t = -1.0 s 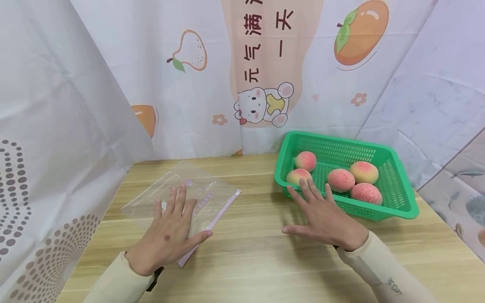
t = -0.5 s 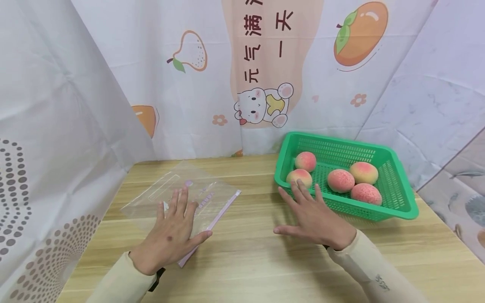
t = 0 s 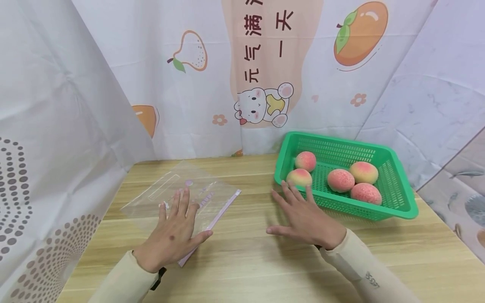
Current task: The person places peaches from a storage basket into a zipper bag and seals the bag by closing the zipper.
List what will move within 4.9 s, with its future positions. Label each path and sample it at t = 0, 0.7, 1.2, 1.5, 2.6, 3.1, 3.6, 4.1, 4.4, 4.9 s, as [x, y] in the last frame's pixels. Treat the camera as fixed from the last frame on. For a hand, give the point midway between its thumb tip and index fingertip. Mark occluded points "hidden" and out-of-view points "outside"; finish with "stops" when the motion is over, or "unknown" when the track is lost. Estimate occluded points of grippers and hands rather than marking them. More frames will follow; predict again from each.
left hand: [200, 220] [201, 221] [202, 223] [203, 224] [204, 231] [204, 234] [203, 235] [202, 235] stops
right hand: [268, 211] [260, 215] [256, 217] [253, 217] [248, 218] stops

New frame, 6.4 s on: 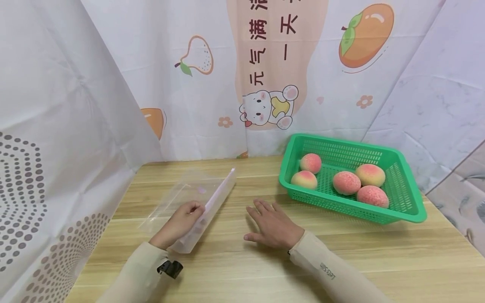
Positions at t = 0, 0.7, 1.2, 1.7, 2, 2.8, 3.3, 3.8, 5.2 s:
clear zipper bag with pink seal: [191, 203] [192, 207] [194, 207] [197, 209] [198, 209] [198, 208] [198, 208] [202, 205] [208, 176]
left hand: [201, 212] [204, 209] [210, 207] [213, 206] [214, 207] [217, 208] [213, 206] [207, 202] [201, 162]
right hand: [244, 224] [235, 215] [228, 207] [221, 204] [219, 203] [224, 205] [229, 205] [236, 201] [236, 166]

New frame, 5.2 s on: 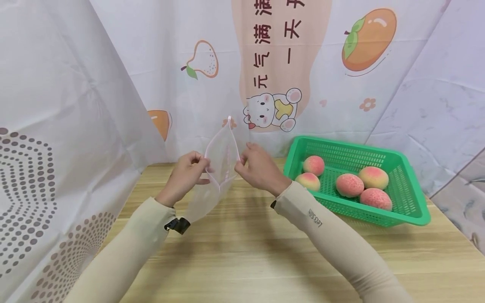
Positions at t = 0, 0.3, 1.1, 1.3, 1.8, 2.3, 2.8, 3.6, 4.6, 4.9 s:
clear zipper bag with pink seal: [212, 177] [212, 171] [216, 164] [217, 164] [222, 166] [218, 164] [215, 166] [209, 179] stops
left hand: [205, 163] [204, 156] [190, 151] [189, 152] [196, 151] [203, 143] [203, 145] [208, 152] [210, 156] [210, 157]
right hand: [239, 167] [237, 158] [253, 151] [260, 149] [254, 151] [252, 150] [252, 154] [265, 151] [287, 150] [291, 152]

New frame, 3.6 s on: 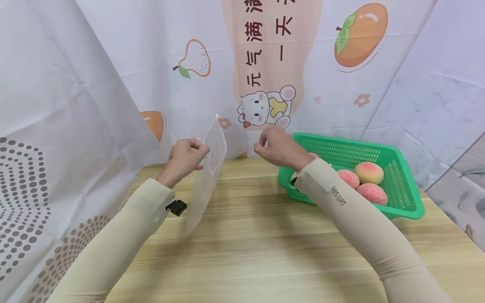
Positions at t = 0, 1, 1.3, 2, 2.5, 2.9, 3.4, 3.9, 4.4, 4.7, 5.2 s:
right hand: [258, 150] [281, 149] [285, 150] [291, 154] [298, 155] [301, 156] [301, 159] [300, 161] [299, 165] [298, 169] [299, 177]

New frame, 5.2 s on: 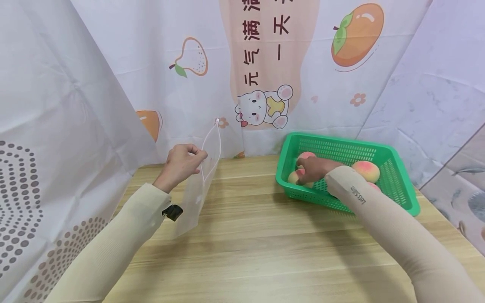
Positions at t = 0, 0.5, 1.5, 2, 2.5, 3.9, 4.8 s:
yellow peach with pink blush: [301, 179] [301, 179] [301, 179] [300, 179] [302, 178] [301, 164] [294, 157]
right hand: [297, 176] [298, 176] [297, 178] [295, 178] [298, 177] [299, 166] [294, 157]

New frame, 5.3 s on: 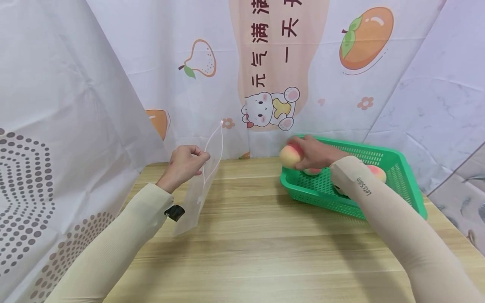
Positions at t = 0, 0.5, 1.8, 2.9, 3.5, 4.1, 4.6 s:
yellow peach with pink blush: [292, 157] [284, 157] [265, 155] [253, 150] [248, 146] [244, 142] [241, 140]
right hand: [291, 157] [282, 157] [262, 158] [251, 152] [247, 148] [243, 144] [238, 141]

